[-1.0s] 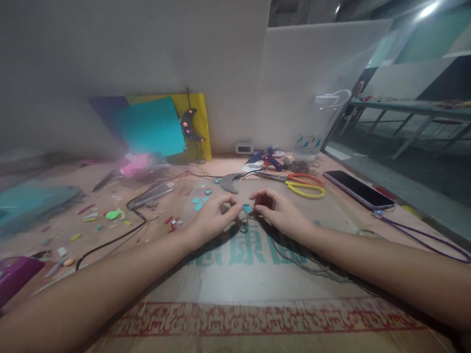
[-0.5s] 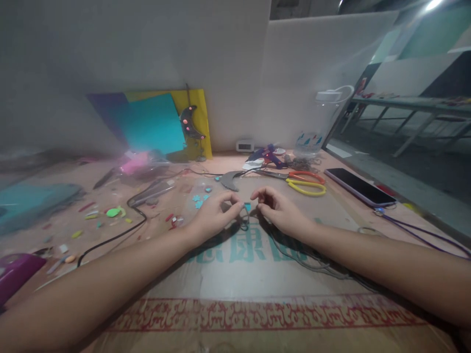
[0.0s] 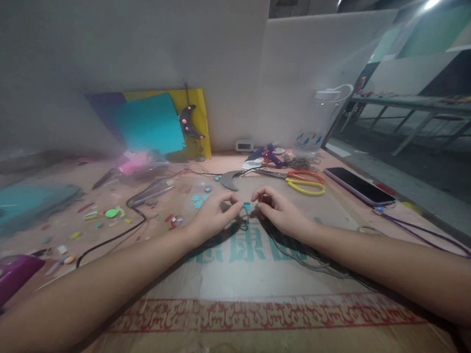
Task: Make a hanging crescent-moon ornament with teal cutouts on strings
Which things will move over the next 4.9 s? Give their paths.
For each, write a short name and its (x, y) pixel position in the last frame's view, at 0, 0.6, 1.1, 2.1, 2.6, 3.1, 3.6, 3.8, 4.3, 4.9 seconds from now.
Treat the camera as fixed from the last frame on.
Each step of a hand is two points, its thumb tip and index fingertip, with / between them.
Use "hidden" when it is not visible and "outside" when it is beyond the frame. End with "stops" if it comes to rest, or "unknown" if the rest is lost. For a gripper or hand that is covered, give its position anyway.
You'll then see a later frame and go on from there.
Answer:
right hand: (259, 205)/(254, 201) (249, 207)/(248, 208) (250, 202)/(251, 213) (249, 203)/(251, 208) (250, 202)/(251, 210) (246, 209)/(247, 218) (250, 204)/(248, 208) (249, 207)/(248, 210) (248, 211)/(247, 213) (248, 211)/(248, 212)

